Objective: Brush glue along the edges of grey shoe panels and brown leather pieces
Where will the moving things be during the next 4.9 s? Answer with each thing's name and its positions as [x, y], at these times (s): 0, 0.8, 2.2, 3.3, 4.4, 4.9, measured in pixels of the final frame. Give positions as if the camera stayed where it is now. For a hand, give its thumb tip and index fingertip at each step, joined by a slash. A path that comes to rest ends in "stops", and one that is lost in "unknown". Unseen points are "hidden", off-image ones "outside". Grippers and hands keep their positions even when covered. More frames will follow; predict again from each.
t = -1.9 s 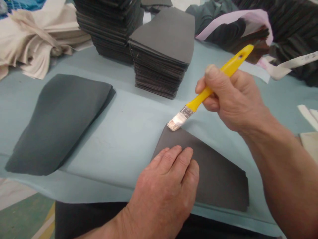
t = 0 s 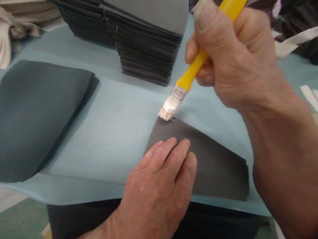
yellow-handled glue brush: [203, 56] [225, 70] outside outside [264, 99] [226, 87]
right hand: outside/[191, 68] [201, 39]/[206, 88] [284, 101]/[298, 140] outside/[289, 109] [291, 76]/[244, 97] [239, 50]/[216, 86]

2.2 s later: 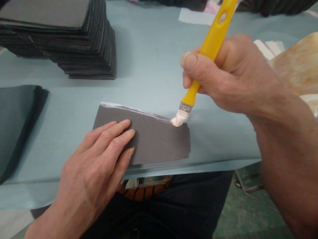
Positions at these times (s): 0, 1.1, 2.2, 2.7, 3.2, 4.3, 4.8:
yellow-handled glue brush: [203, 67] [168, 65] [139, 67] [124, 67] [121, 66] [138, 64] [157, 66]
right hand: [169, 64]/[188, 94] [150, 45]/[170, 70] [113, 43]/[146, 70] [90, 34]/[130, 68] [91, 40]/[123, 72] [123, 48]/[131, 75] [141, 51]/[148, 79]

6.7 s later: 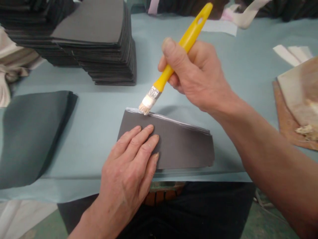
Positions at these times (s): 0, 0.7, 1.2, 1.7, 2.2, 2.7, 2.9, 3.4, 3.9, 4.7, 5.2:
yellow-handled glue brush: [173, 64] [196, 72] [224, 75] [247, 77] [292, 93] hidden [171, 169] [106, 162] [82, 178] [102, 165] [87, 164]
left hand: [151, 154]/[158, 138] [151, 154]/[158, 138] [152, 154]/[159, 137] [151, 153]/[160, 137] [154, 155]/[161, 139] [133, 145]/[154, 140] [131, 132]/[152, 129] [122, 113]/[149, 133] unknown
right hand: [158, 41]/[162, 78] [183, 47]/[184, 84] [211, 51]/[209, 88] [238, 48]/[228, 89] [301, 66]/[255, 101] unknown

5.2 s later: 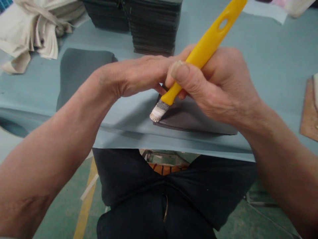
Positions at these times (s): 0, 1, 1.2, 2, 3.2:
yellow-handled glue brush: [190, 67] [220, 65] [214, 69] [280, 73] outside
left hand: [187, 76]/[188, 91] [189, 68]/[185, 90] [194, 62]/[184, 89] [188, 58]/[183, 83] [177, 59]/[173, 82]
right hand: [162, 68]/[169, 96] [196, 65]/[194, 94] [188, 74]/[190, 99] [253, 72]/[232, 101] [307, 83]/[278, 106]

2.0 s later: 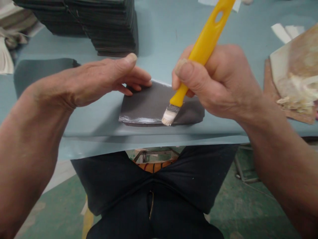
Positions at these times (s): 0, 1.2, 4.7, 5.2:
yellow-handled glue brush: [196, 64] [259, 67] outside [250, 60]
left hand: [137, 58]/[148, 81] [130, 60]/[141, 81] [148, 79]/[152, 87] [146, 99]/[156, 97]
right hand: [166, 66]/[178, 94] [234, 68]/[224, 92] [297, 60]/[263, 87] [231, 53]/[213, 73]

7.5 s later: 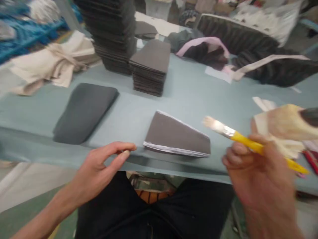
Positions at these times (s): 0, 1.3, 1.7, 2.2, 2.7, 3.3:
yellow-handled glue brush: [251, 144] [202, 197] [192, 228] [182, 209] [181, 195] [180, 200]
left hand: [137, 155]/[141, 150] [175, 220]/[177, 228] outside [152, 212]/[156, 217] [150, 207]/[156, 214] [146, 210]/[138, 230]
right hand: [272, 137]/[256, 143] [224, 192]/[205, 186] outside/[194, 208] [204, 212]/[186, 195] [199, 195]/[180, 178] [188, 199]/[173, 176]

